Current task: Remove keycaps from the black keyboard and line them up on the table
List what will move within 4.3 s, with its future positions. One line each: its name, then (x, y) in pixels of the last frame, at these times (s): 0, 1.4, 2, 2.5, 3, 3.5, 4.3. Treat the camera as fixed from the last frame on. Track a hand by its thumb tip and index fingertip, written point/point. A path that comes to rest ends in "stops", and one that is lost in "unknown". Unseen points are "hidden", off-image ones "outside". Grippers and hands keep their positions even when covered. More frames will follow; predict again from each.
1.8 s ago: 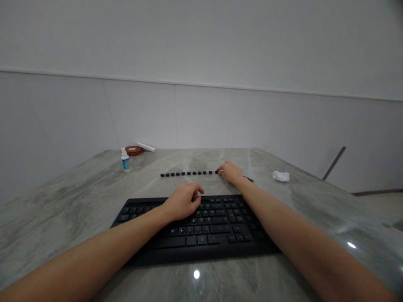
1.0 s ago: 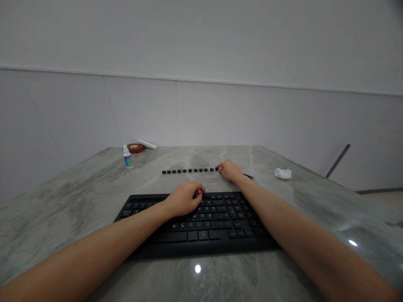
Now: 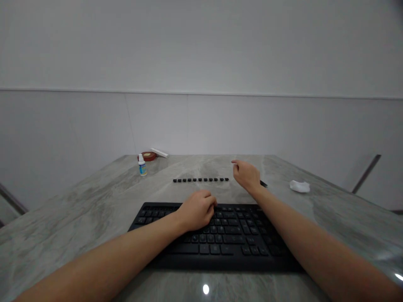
black keycap puller and brush tool: (263, 184) hidden hidden hidden (269, 194) (270, 197) hidden
left hand: (211, 206)/(216, 208) (217, 203)/(218, 204) (217, 206)/(221, 210) (218, 208)/(226, 207) (219, 210)/(223, 205) (223, 265)/(226, 203) (219, 216)/(222, 208)
right hand: (234, 165)/(231, 163) (232, 202)/(239, 204) (236, 206)/(240, 206) (235, 206)/(240, 207) (232, 207)/(238, 207) (227, 205)/(238, 207) (227, 204)/(222, 204)

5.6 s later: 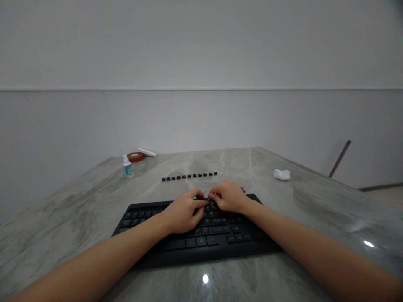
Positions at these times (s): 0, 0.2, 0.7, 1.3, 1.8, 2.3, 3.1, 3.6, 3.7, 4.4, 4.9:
black keycap puller and brush tool: (242, 190) (241, 187) (244, 188) (244, 190) (247, 187) (244, 185) (241, 184) (233, 176) (231, 174) (229, 175) (234, 181)
right hand: (211, 195)/(211, 198) (211, 196)/(210, 199) (211, 196)/(215, 201) (210, 193)/(217, 200) (216, 189)/(223, 196) (215, 196)/(216, 200) (217, 202)/(210, 202) (218, 200)/(214, 201) (218, 201)/(213, 202) (220, 205)/(211, 202) (210, 203)/(213, 204)

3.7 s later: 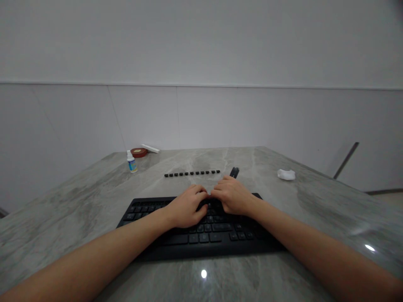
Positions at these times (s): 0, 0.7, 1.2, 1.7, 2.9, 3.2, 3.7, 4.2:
black keycap puller and brush tool: (234, 173) (232, 173) (238, 179) (238, 182) (236, 180) (237, 183) (243, 184) (249, 186)
right hand: (221, 199)/(216, 200) (223, 203)/(214, 199) (213, 201)/(216, 201) (213, 200)/(212, 202) (211, 198)/(216, 206) (213, 201)/(217, 210) (218, 182)/(225, 192) (221, 203)/(221, 204)

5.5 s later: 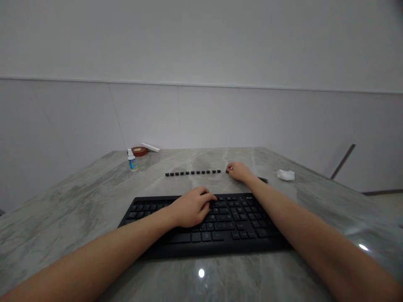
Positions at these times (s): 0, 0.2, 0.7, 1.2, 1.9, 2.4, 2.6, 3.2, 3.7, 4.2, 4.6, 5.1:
black keycap puller and brush tool: (263, 180) (263, 181) (262, 180) (259, 179) (257, 178) (257, 178) (256, 178) (252, 176) (253, 176) (254, 177) (254, 178) (258, 179)
right hand: (228, 171)/(228, 172) (228, 170)/(227, 171) (226, 170)/(225, 171) (227, 173)/(224, 171) (228, 173)/(221, 169) (228, 174)/(219, 171) (228, 174)/(220, 171) (223, 173)/(220, 172) (224, 174)/(221, 174) (225, 174)/(220, 172) (225, 175)/(219, 171) (228, 173)/(224, 170)

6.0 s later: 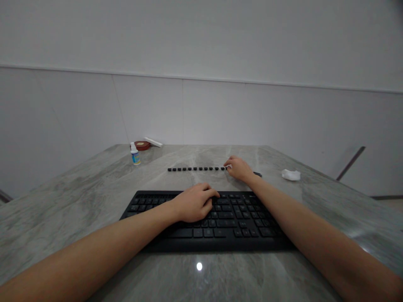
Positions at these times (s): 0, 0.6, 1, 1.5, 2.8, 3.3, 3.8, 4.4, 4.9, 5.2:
black keycap puller and brush tool: (258, 174) (256, 175) (256, 174) (258, 174) hidden (229, 178) stops
left hand: (212, 201)/(221, 198) (212, 201)/(221, 198) (212, 201)/(221, 199) (212, 201)/(220, 198) (211, 201)/(219, 193) (210, 198)/(213, 191) (210, 198)/(213, 193) stops
right hand: (229, 167)/(224, 167) (227, 171)/(221, 169) (226, 171)/(221, 169) (229, 168)/(223, 166) (232, 159)/(228, 157) (214, 153)/(209, 151) (220, 172)/(221, 178) (221, 186)/(223, 179) stops

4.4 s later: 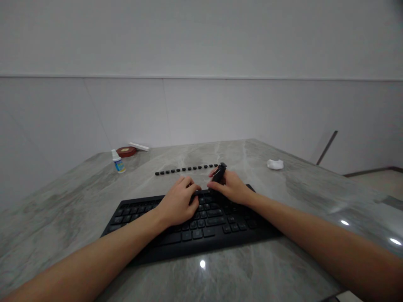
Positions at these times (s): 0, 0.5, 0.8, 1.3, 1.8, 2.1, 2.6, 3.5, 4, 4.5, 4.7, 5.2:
black keycap puller and brush tool: (219, 175) (218, 175) (217, 175) (212, 181) (213, 174) stops
right hand: (208, 185)/(210, 178) (209, 186)/(210, 180) (208, 187)/(208, 178) (205, 193)/(206, 185) (205, 183)/(209, 183) (209, 181)/(212, 181) (207, 182)/(211, 182) (206, 186)/(212, 185) (204, 188)/(209, 186) (206, 184)/(210, 184) (207, 183)/(212, 183) (206, 188)/(209, 186)

